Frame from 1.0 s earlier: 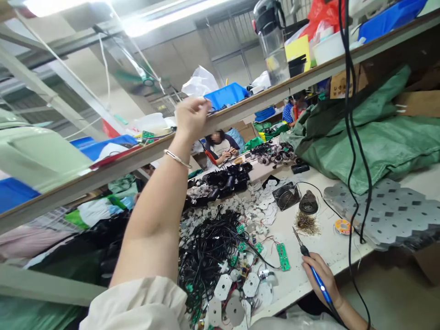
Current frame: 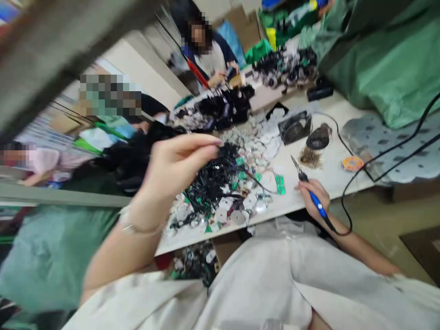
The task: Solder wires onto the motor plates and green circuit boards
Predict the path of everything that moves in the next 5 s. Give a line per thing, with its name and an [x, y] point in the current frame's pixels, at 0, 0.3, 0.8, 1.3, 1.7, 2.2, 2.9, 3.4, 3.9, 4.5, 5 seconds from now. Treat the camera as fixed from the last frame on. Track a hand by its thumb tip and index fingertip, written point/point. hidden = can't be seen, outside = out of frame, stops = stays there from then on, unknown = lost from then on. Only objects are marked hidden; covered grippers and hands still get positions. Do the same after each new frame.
blue-handled soldering iron: [311, 193] [301, 183] [289, 178] [292, 177] [295, 175] [315, 185] [342, 178] [351, 188] [343, 188] [340, 187] [340, 186]
short thin wire piece: [223, 143] [269, 172] [274, 174] [278, 173] [279, 173] [289, 173] [306, 157] [314, 162] stops
left hand: [213, 146]/[214, 138] [269, 175]/[269, 173] [273, 176]/[275, 176] [277, 173]/[278, 174] [277, 174]/[278, 175] [286, 171]/[285, 174] [301, 156]/[301, 158] [310, 161]/[310, 164] stops
right hand: [301, 189]/[299, 184] [289, 179]/[286, 173] [276, 177]/[276, 175] [281, 175]/[280, 176] [282, 177]/[282, 169] [305, 182]/[303, 180] [332, 170]/[335, 166] [346, 178]/[343, 177] [337, 179]/[335, 178] stops

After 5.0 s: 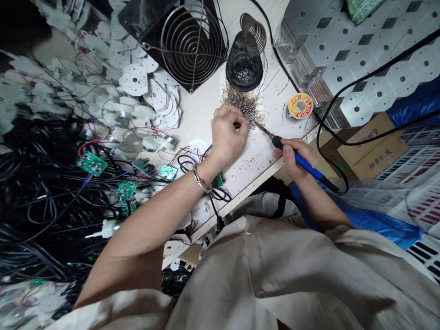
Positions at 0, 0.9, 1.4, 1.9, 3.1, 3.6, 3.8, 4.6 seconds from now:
short thin wire piece: [251, 123] [251, 124] [251, 123] [250, 123] [252, 124] [250, 123] [251, 124] [170, 139]
left hand: [244, 122]/[246, 126] [243, 124]/[246, 127] [243, 124]/[245, 127] [244, 125]/[245, 128] [244, 124]/[244, 127] [243, 124]/[245, 127] [243, 124]/[245, 127] [166, 138]/[177, 143]

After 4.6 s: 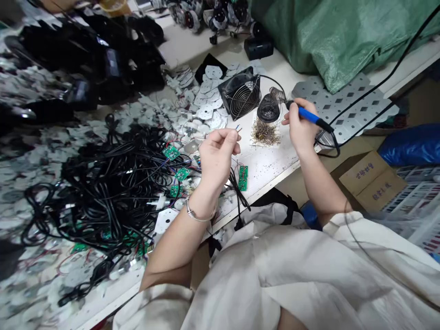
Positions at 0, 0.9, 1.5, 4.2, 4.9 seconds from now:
black-handled scissors: hidden hidden hidden [228, 167] [222, 192]
short thin wire piece: [238, 131] [205, 140] [169, 150] [150, 176] [185, 179]
left hand: [240, 128]/[237, 136] [215, 134]/[204, 148] [183, 160]/[179, 178] [148, 180]/[154, 180] [182, 181]/[188, 182]

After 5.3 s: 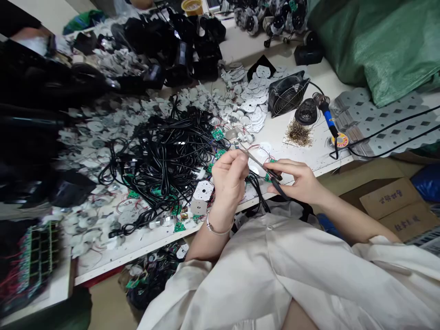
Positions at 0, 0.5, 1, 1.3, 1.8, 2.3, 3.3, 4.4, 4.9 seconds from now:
black-handled scissors: [267, 171] [267, 169] [268, 168] [288, 174] [372, 212] [387, 220] hidden hidden hidden
short thin wire piece: [247, 153] [250, 150] [253, 151] [280, 157] [389, 199] [406, 211] [321, 154] hidden hidden
left hand: [250, 152]/[246, 162] [256, 150]/[249, 159] [258, 150]/[251, 159] [284, 156]/[276, 163] [396, 201]/[378, 200] [419, 215]/[392, 209] [303, 175]/[317, 159] unknown
right hand: [266, 189]/[261, 167] [268, 188]/[262, 170] [268, 185]/[264, 171] [285, 195]/[281, 177] [360, 229]/[351, 212] [379, 233]/[366, 214] unknown

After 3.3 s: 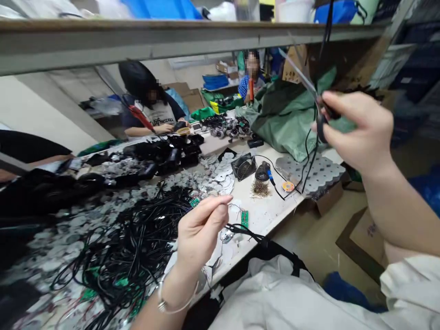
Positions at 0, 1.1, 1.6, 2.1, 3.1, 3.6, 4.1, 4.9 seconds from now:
blue-handled soldering iron: [270, 176] [270, 176] [270, 176] [270, 176] [270, 176] [270, 176] [279, 199] [248, 218]
short thin wire piece: [233, 199] hidden hidden [232, 215] [242, 209] [246, 212] [246, 218] [240, 225]

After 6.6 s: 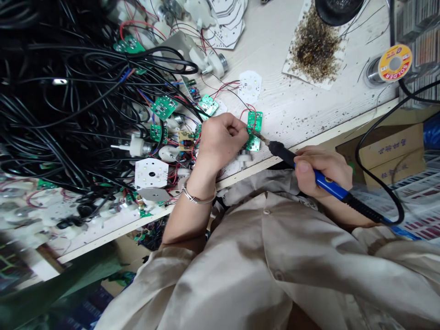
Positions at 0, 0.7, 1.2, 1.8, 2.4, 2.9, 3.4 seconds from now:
blue-handled soldering iron: [311, 172] [304, 173] [315, 167] [272, 119] [269, 124] [268, 126] hidden
right hand: [290, 165]/[290, 165] [287, 163]/[289, 169] [298, 160]/[295, 159] [264, 137]/[256, 127] stops

